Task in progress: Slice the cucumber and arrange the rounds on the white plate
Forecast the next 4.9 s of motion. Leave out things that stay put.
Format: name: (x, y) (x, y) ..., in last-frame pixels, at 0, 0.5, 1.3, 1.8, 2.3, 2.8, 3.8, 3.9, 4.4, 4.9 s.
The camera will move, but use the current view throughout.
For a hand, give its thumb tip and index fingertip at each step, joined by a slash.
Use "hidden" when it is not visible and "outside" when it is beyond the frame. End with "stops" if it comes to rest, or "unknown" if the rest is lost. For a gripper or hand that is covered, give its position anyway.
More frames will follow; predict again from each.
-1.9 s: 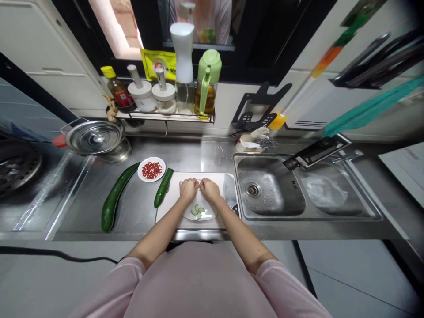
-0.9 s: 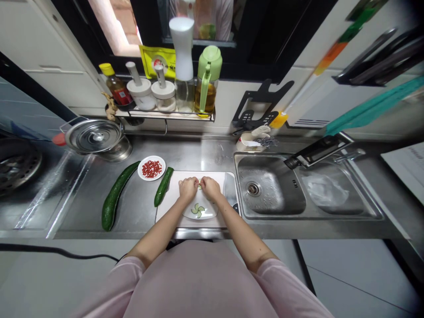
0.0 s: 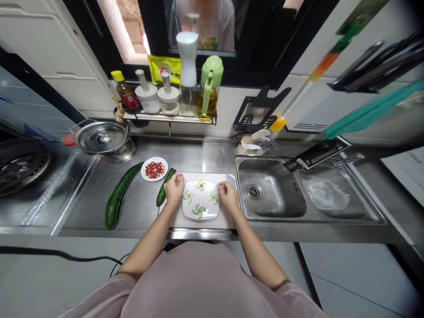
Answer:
small red chili piece: hidden hidden hidden hidden (150, 168) (150, 168) (201, 188) (203, 189) (202, 189) (210, 195)
left hand: (181, 178)/(182, 176) (155, 173)/(155, 172) (147, 171)/(148, 170) (151, 169)/(152, 170) (149, 167)/(149, 168) (152, 164)/(154, 166) (202, 188)/(200, 189) (203, 188)/(202, 189) (201, 191)/(200, 190) (208, 195)/(209, 195)
right hand: (221, 186)/(218, 186) (218, 195)/(217, 196) (209, 196)/(210, 197) (209, 195)/(209, 196) (209, 197)/(210, 198) (208, 197)/(207, 198) (205, 189)/(204, 189) (206, 189)/(205, 190) (221, 192)/(220, 194) (216, 197)/(215, 199)

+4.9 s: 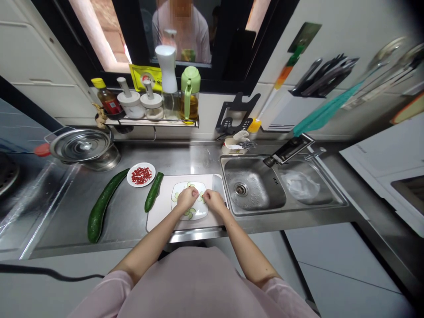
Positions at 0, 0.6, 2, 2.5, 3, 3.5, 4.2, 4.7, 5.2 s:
left hand: (197, 195)/(197, 194) (200, 197)/(201, 198) (200, 197)/(200, 199) (194, 193)/(194, 193) (174, 193)/(174, 192) (149, 185)/(147, 184) (133, 179)/(132, 177) (135, 178)/(136, 175) (136, 178)/(136, 177)
right hand: (205, 196)/(204, 198) (204, 197)/(203, 199) (204, 197)/(203, 197) (209, 192)/(207, 191) (214, 190)/(212, 189) (217, 191)/(216, 190) stops

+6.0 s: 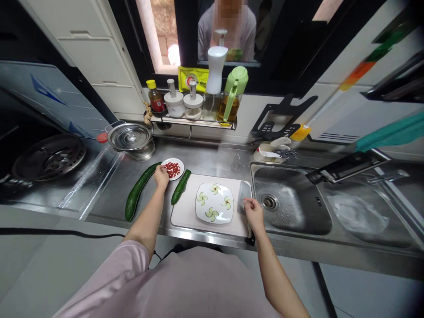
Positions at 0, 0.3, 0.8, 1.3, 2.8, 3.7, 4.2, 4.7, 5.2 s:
small red chili piece: (164, 169) (169, 167) (206, 188) (212, 202) (211, 214) stops
left hand: (164, 169)/(166, 167) (169, 167)/(170, 165) (205, 189)/(203, 185) (212, 203)/(210, 199) (208, 214)/(209, 214) (209, 214)/(209, 215) (209, 213)/(208, 215) (208, 213)/(208, 214) (195, 204)/(196, 203)
right hand: (244, 201)/(244, 200) (243, 201)/(242, 200) (226, 199)/(224, 197) (215, 204)/(213, 204) (214, 215)/(214, 216) (214, 215)/(214, 216) (214, 214)/(214, 216) (216, 213)/(215, 213) (236, 209)/(234, 208)

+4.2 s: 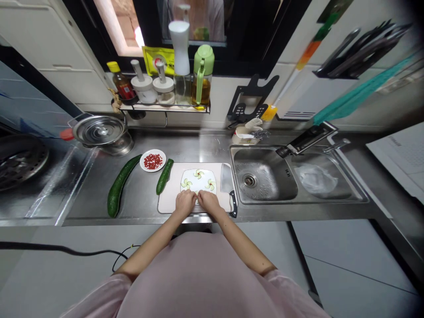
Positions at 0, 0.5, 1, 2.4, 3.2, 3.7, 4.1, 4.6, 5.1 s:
small red chili piece: hidden hidden hidden hidden hidden (144, 163) (146, 162) (146, 163) (193, 196)
left hand: (195, 196)/(195, 198) (194, 195)/(194, 197) (180, 188)/(182, 188) (150, 165)/(150, 164) (149, 163)/(149, 164) (145, 163)/(146, 162) (144, 161)/(145, 158) (148, 163)/(147, 159) (193, 195)/(192, 195)
right hand: (199, 195)/(199, 198) (201, 194)/(201, 195) (219, 187)/(217, 187) (219, 181)/(219, 182) (217, 179)/(217, 181) (219, 181)/(219, 182) (219, 182)/(218, 183) (216, 184)/(215, 184) (195, 196)/(194, 198)

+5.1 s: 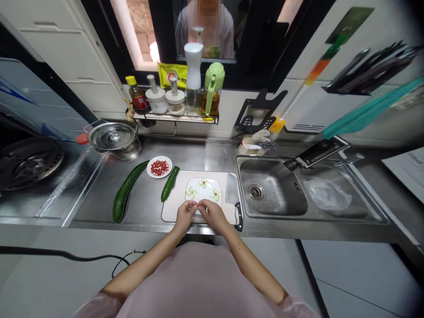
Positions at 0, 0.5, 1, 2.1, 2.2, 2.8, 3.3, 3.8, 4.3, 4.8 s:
small red chili piece: (197, 206) (198, 207) (195, 192) (191, 190) (191, 190) (191, 190) (191, 189) (191, 189) (191, 193) (191, 193)
left hand: (198, 205)/(197, 204) (198, 206)/(196, 206) (182, 190)/(181, 187) (188, 191)/(188, 190) (189, 191)/(188, 190) (189, 191)/(189, 190) (190, 191)/(189, 190) (187, 190)/(188, 189) (181, 190)/(180, 188) unknown
right hand: (200, 206)/(198, 208) (200, 208)/(200, 211) (197, 193)/(197, 195) (194, 192)/(194, 194) (194, 192)/(194, 193) (193, 191)/(193, 193) (193, 191)/(193, 193) (194, 191)/(193, 193) (202, 188)/(201, 187) (226, 204)/(225, 200)

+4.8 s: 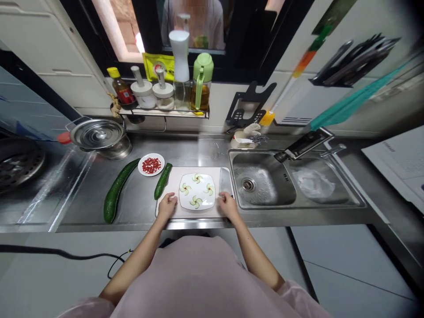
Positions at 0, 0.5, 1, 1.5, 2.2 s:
white square plate: (197, 192) (197, 192) (196, 193) (196, 196) (222, 206)
right hand: (220, 198)/(219, 194) (217, 200)/(214, 196) (216, 201)/(216, 198) (222, 205)/(225, 203) (241, 212)/(238, 209)

